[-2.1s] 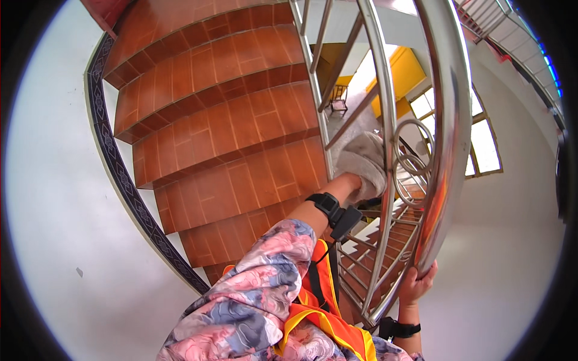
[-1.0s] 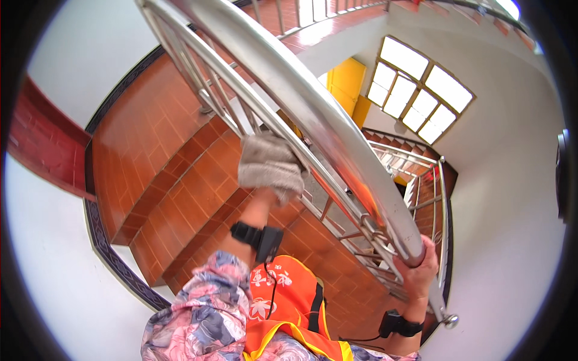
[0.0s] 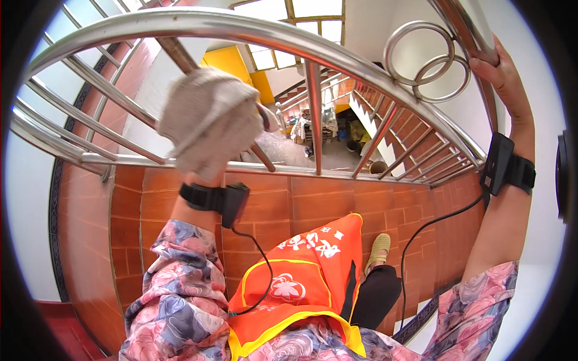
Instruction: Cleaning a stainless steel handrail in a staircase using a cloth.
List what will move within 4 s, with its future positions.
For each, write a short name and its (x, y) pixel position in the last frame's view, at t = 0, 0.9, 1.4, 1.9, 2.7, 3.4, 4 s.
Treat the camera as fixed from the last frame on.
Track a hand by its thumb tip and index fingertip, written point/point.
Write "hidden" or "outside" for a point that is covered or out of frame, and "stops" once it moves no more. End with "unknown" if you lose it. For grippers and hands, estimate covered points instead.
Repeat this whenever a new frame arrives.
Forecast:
grey-beige cleaning cloth: (212, 117) (251, 163) (262, 166) (278, 177) (294, 176) (300, 183) (309, 173)
left hand: (233, 117)/(229, 110) (265, 172)/(262, 158) (266, 174)/(262, 158) (273, 185)/(271, 179) (292, 175)/(290, 171) (297, 172)/(294, 162) (302, 184)/(302, 174)
right hand: (471, 62)/(471, 30) (366, 258)/(369, 252) (381, 250)/(383, 247) (366, 239)/(366, 235) (369, 230)/(370, 226) (373, 234)/(374, 230) (378, 231)/(380, 227)

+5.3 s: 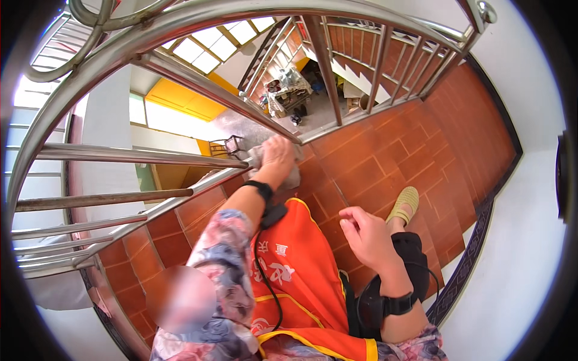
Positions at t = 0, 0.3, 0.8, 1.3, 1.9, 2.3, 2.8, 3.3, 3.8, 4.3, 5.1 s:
grey-beige cleaning cloth: (278, 164) (294, 171) (254, 176) (328, 137) (318, 147) (337, 142) (354, 130) (336, 131) (313, 186) (232, 78) (70, 117)
left hand: (287, 151)/(280, 146) (302, 161)/(299, 151) (257, 161)/(255, 158) (326, 145)/(317, 108) (319, 148)/(305, 130) (335, 148)/(335, 140) (368, 122)/(354, 117) (344, 139)/(344, 126) (288, 158)/(294, 158) (270, 83)/(209, 65) (98, 129)/(75, 93)
right hand: (347, 222)/(347, 217) (353, 221)/(354, 215) (348, 213)/(349, 208) (357, 226)/(359, 218) (375, 224)/(376, 216) (370, 226)/(371, 217) (415, 230)/(416, 221) (399, 219)/(401, 209) (385, 185)/(386, 178) (420, 208)/(418, 198) (391, 231)/(386, 222)

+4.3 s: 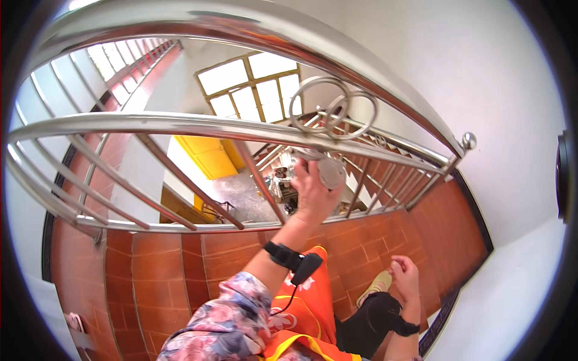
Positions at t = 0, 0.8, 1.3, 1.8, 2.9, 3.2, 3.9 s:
grey-beige cleaning cloth: (325, 171) (232, 130) (165, 135) (39, 140) (107, 188) (142, 214) (117, 197)
left hand: (341, 181)/(318, 160) (268, 159)/(253, 123) (148, 152)/(145, 122) unknown
right hand: (395, 264)/(394, 260) (383, 260)/(380, 256) (382, 271)/(378, 265) (379, 269)/(377, 262) (360, 276)/(357, 271) (367, 288)/(365, 282) (376, 288)/(375, 289)

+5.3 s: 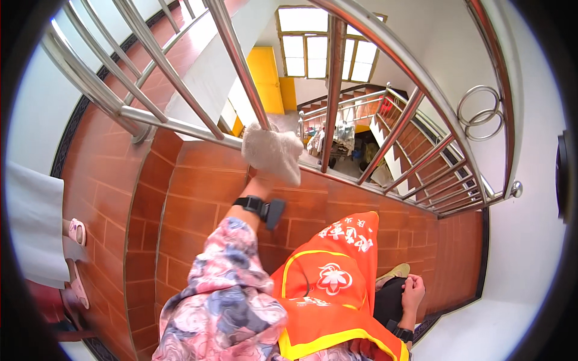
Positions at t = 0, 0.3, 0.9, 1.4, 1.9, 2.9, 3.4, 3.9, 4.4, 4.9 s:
grey-beige cleaning cloth: (271, 152) (240, 164) (266, 160) (258, 161) (257, 150) (314, 167) (221, 159) (178, 136) (219, 174) (205, 141)
left hand: (288, 153)/(288, 143) (244, 157)/(244, 149) (260, 151)/(263, 143) (247, 154)/(246, 150) (239, 159)/(241, 151) (312, 166)/(315, 159) (206, 161)/(196, 153) (188, 110)/(188, 125) (208, 174)/(209, 169) (207, 142)/(214, 129)

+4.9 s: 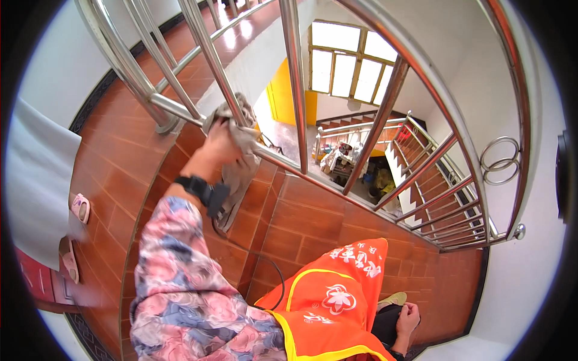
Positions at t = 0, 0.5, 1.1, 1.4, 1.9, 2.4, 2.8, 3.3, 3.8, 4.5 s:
grey-beige cleaning cloth: (235, 144) (245, 141) (233, 148) (246, 140) (245, 148) (115, 20) (171, 50) (206, 127) (185, 114) (188, 121)
left hand: (236, 146)/(245, 134) (246, 137)/(242, 134) (233, 132)/(234, 118) (241, 133)/(236, 127) (235, 148)/(234, 143) (89, 18)/(87, 14) (165, 38)/(154, 44) (195, 122)/(179, 102) (179, 89)/(176, 88) (167, 95)/(169, 101)
right hand: (407, 307)/(406, 307) (407, 306)/(406, 306) (406, 311)/(405, 311) (407, 309)/(406, 309) (405, 301)/(405, 301) (404, 294)/(404, 292) (402, 290)/(403, 289) (403, 293)/(404, 292) stops

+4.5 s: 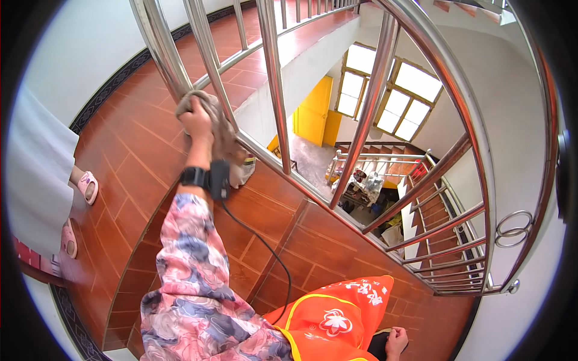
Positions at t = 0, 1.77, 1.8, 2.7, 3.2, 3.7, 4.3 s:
grey-beige cleaning cloth: (217, 128) (170, 87) (156, 78) (168, 63) (195, 110) (181, 134) (149, 11)
left hand: (199, 96)/(201, 102) (170, 30)/(167, 26) (159, 19)/(158, 14) (190, 65)/(166, 61) (170, 99)/(185, 106) (206, 124)/(198, 119) outside
right hand: (396, 331)/(395, 331) (481, 192)/(492, 181) (477, 191)/(488, 179) (492, 202)/(502, 198) (485, 201)/(494, 192) (483, 199)/(493, 189) (480, 205)/(491, 190)

